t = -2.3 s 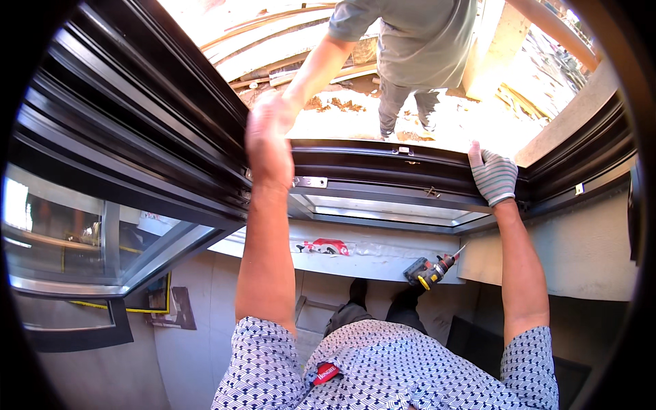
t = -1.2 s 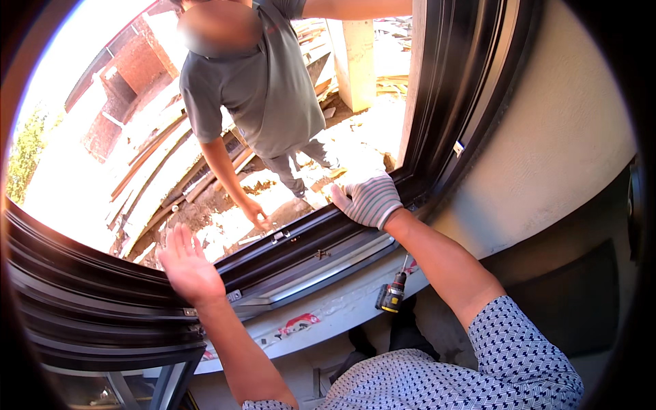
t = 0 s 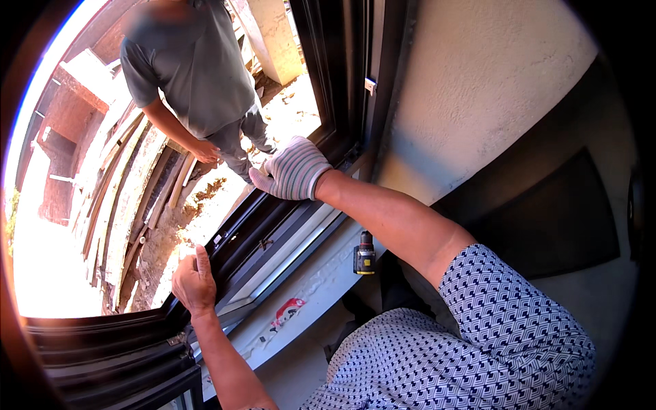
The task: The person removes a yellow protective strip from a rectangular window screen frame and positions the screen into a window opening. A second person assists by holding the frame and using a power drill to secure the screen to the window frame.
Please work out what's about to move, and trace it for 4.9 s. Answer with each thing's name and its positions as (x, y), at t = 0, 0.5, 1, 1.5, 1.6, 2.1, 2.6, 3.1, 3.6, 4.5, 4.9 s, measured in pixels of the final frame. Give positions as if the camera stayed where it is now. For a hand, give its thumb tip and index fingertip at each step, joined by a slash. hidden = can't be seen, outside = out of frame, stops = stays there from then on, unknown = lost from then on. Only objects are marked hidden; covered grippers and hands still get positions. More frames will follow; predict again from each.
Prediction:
left hand: (201, 247)/(201, 266) (204, 244)/(201, 263) (209, 240)/(205, 259) (209, 236)/(206, 258) (209, 236)/(206, 258) (208, 232)/(212, 252) (207, 232)/(214, 251) (208, 233)/(216, 254) (206, 234)/(210, 251) (193, 245)/(190, 256) (190, 246)/(189, 263)
right hand: (254, 175)/(281, 175) (256, 171)/(284, 172) (261, 165)/(289, 161) (263, 158)/(292, 154) (263, 157)/(292, 153) (270, 145)/(297, 138) (272, 137)/(304, 127) (275, 136)/(307, 128) (266, 148)/(298, 141) (248, 174)/(275, 177) (244, 176)/(275, 181)

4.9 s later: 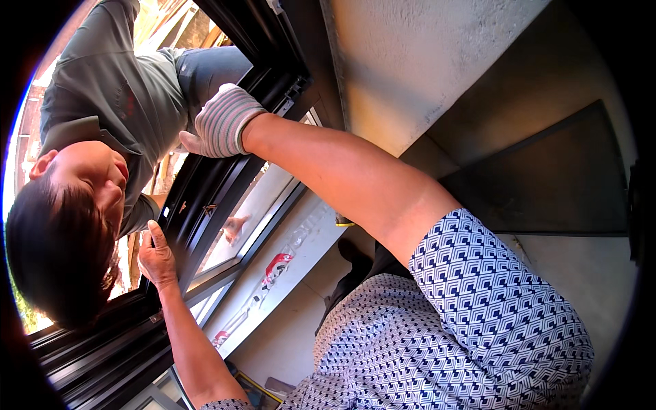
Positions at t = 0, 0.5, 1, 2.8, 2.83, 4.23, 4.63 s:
left hand: (153, 221)/(160, 236) (161, 221)/(158, 225) (150, 237)/(143, 230) (155, 224)/(158, 228) (155, 226)/(155, 227) (164, 207)/(164, 214) (165, 209)/(171, 225)
right hand: (185, 139)/(223, 136) (188, 136)/(226, 133) (187, 135)/(221, 135) (187, 133)/(220, 128) (188, 131)/(222, 126) (202, 113)/(237, 100) (203, 114)/(240, 102)

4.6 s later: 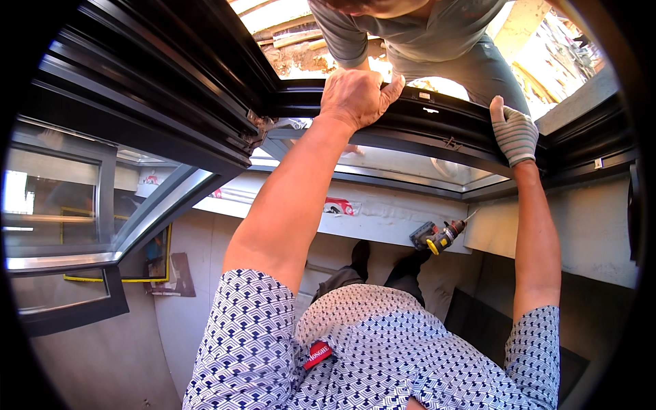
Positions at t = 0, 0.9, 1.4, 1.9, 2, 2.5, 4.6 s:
left hand: (403, 85)/(372, 92) (273, 91)/(252, 80) (276, 94)/(254, 82) (272, 100)/(251, 85) stops
right hand: (493, 96)/(500, 119) (499, 101)/(505, 123) (499, 108)/(507, 131) (496, 107)/(499, 131) (495, 106)/(498, 132) (493, 106)/(495, 131) (491, 102)/(494, 127)

